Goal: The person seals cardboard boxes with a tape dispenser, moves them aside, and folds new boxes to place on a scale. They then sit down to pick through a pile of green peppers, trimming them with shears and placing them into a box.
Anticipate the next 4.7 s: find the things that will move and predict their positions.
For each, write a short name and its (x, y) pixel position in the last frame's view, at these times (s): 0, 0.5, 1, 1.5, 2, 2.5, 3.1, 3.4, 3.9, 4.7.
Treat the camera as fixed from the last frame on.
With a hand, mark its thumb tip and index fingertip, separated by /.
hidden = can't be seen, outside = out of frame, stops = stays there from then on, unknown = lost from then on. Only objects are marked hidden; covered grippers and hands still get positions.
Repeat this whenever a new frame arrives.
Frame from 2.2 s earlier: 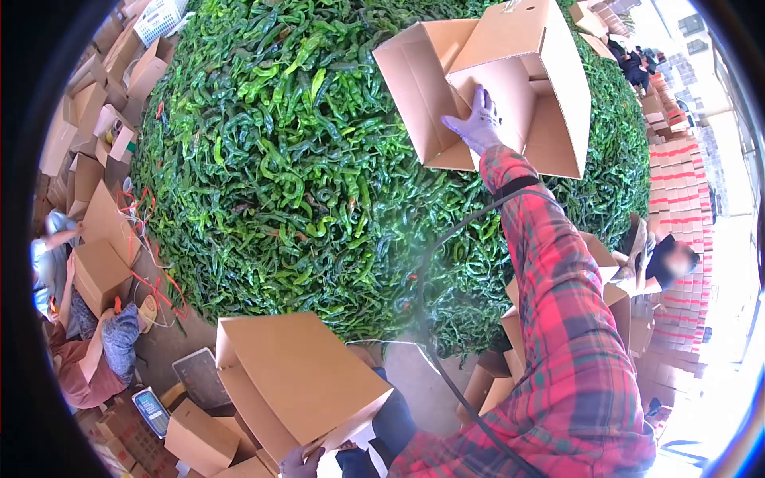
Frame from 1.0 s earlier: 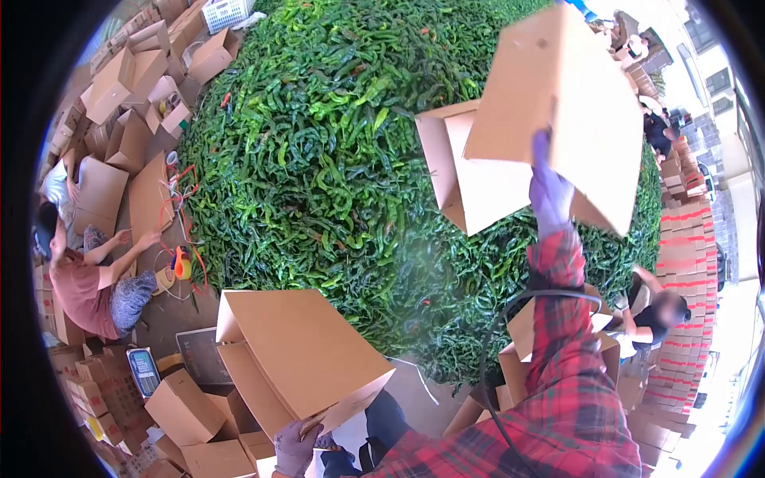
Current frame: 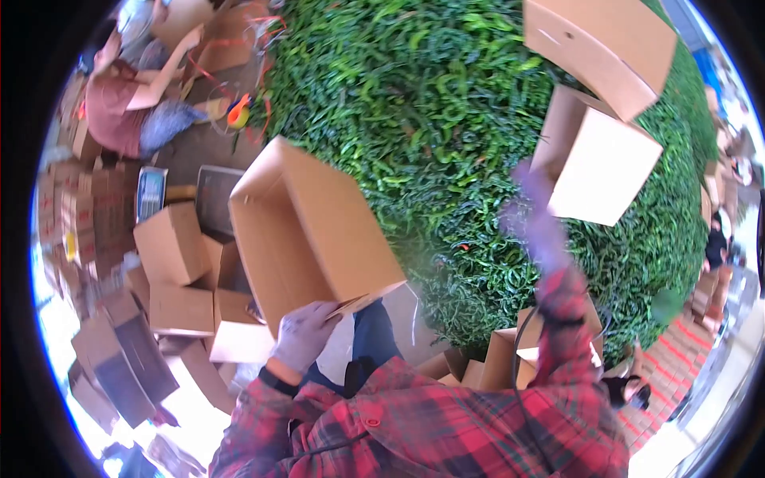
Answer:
open cardboard box: (311, 237) (368, 243) (383, 259) (301, 199) (303, 184) (286, 147) (302, 161) (293, 168) (261, 194) (258, 200)
small wooden folding stool: hidden (251, 316) (236, 326) (277, 297) (356, 333) (340, 320) stops
platform scale with blue display: (218, 200) (218, 200) (218, 200) (218, 200) (218, 200) (220, 205) (228, 207) (239, 218) (261, 240) (261, 240)
taped cardboard box: (171, 243) (171, 243) (171, 243) (171, 243) (171, 243) (171, 243) (171, 243) (171, 243) (171, 243) (164, 269)
left hand: (339, 320)/(337, 308) (399, 339)/(403, 329) (248, 337)/(244, 326) (269, 263)/(266, 264) (336, 335)/(335, 337) (247, 228)/(231, 218) (243, 239)/(238, 226) (257, 253)/(251, 242) (258, 273)/(251, 261) (191, 274)/(179, 267)
right hand: (504, 221)/(524, 172) (417, 282)/(416, 273) (422, 300)/(429, 282) (323, 242)/(330, 233) (324, 225)/(333, 212) (325, 198)/(328, 183) (342, 215)/(346, 202) (343, 230)/(347, 214) (315, 242)/(316, 225) (298, 236)/(300, 224)

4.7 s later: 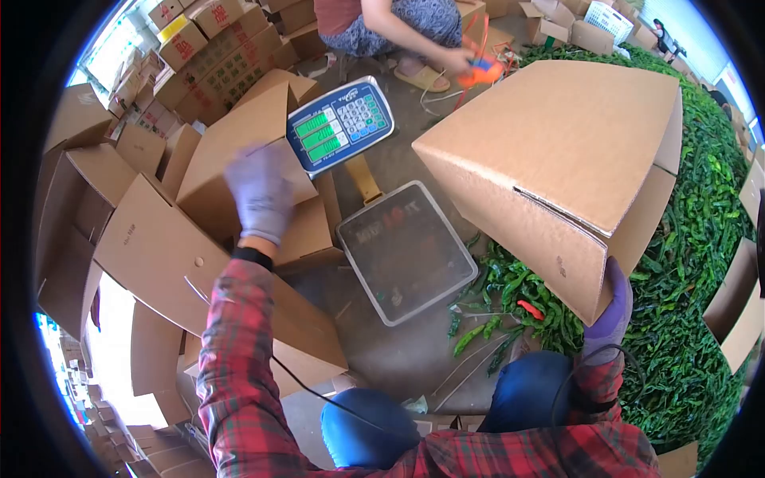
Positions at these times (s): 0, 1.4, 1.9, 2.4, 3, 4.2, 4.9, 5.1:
open cardboard box: (562, 173) (498, 207) (468, 235) (434, 246) (428, 245) (390, 228) (400, 237) (400, 237)
brown cardboard box: (305, 227) (265, 210) (259, 228) (259, 228) (259, 228) (259, 228) hidden hidden
taped cardboard box: (293, 347) (293, 347) (293, 347) (251, 332) (212, 317) (234, 320) stops
left hand: (284, 194)/(272, 166) (284, 192)/(273, 186) (313, 412)/(321, 405) (291, 352)/(297, 351) (232, 353)/(243, 346) (321, 286)/(322, 284) (486, 338)/(470, 313) (476, 341)/(466, 315)
right hand: (613, 265)/(604, 252) (549, 268)/(546, 266) (524, 315)/(521, 294) (476, 339)/(479, 306) (433, 333)/(438, 312) (599, 379)/(593, 369) (510, 306)/(513, 294) (490, 301)/(492, 287)

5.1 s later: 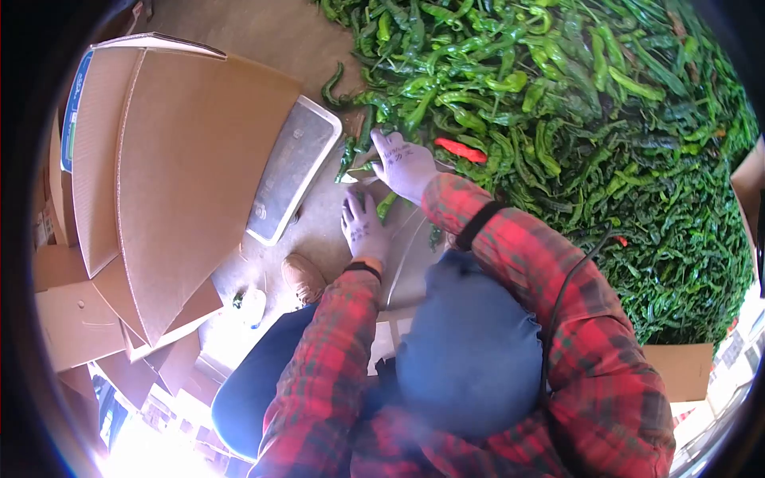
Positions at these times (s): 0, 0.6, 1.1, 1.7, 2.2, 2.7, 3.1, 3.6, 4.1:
bunch of red peppers: (460, 151) (460, 151) (520, 197) (589, 262) (535, 202) (628, 258) (636, 262) (647, 269) (651, 421)
left hand: (392, 221)/(364, 190) (400, 190)/(373, 145) (406, 127)/(374, 92) (412, 161)/(365, 132) (429, 197)/(412, 172) (433, 201)/(416, 178) (442, 215)/(431, 191) (501, 313)/(485, 252) (657, 452)/(669, 420)
right hand: (382, 163)/(380, 140) (391, 41)/(394, 40) (440, 167)/(438, 157) (622, 231)/(615, 228) (539, 203)/(545, 186) (627, 249)/(624, 252) (610, 247)/(611, 243) (651, 279)/(655, 280) (656, 438)/(670, 415)

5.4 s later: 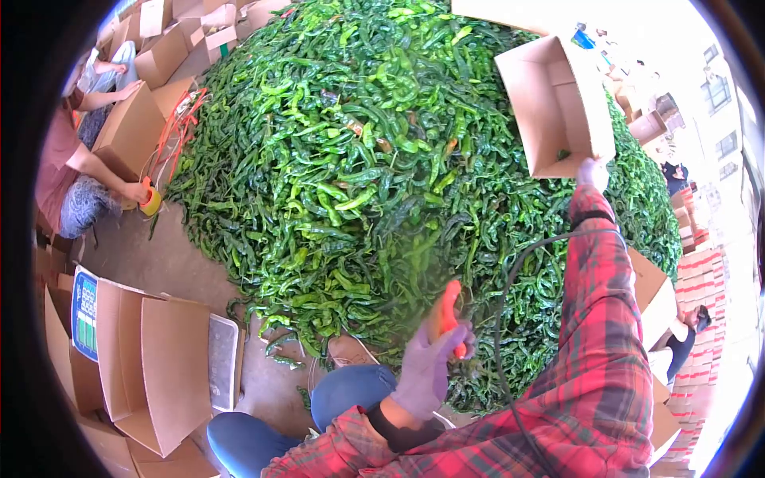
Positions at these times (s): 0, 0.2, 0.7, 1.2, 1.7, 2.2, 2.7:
open cardboard box: (553, 108) (563, 133) (536, 267) (593, 247) (557, 262) (523, 372) (517, 467)
bunch of red peppers: (447, 317) (428, 309) (461, 412) (471, 350) (478, 266) (516, 395) hidden
left hand: (464, 328)/(451, 297) (457, 325)/(441, 295) (475, 425)/(459, 400) (488, 245)/(480, 212) (493, 296)/(475, 259) (500, 477)/(545, 465) outside/(483, 477)
right hand: (586, 157)/(591, 156) (630, 197)/(634, 184) (632, 370)/(645, 349) (664, 346)/(687, 340) (643, 321)/(646, 300) (614, 396)/(607, 378) (546, 459)/(551, 446)

